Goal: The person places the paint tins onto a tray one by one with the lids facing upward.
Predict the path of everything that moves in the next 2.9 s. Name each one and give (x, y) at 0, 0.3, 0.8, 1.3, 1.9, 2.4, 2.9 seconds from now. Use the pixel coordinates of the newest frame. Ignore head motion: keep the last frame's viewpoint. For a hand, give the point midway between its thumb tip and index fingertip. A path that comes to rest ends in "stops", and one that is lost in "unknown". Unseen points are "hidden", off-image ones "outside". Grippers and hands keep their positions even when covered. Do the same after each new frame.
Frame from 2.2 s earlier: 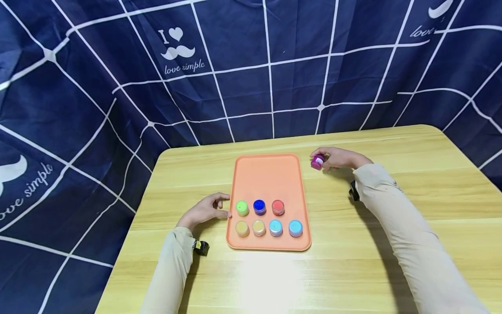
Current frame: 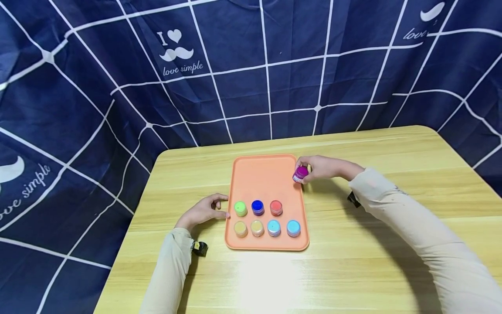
magenta paint tin: (300, 174) (297, 181) (296, 191) (295, 200) (296, 205) stops
right hand: (308, 178) (305, 186) (304, 196) (304, 206) stops

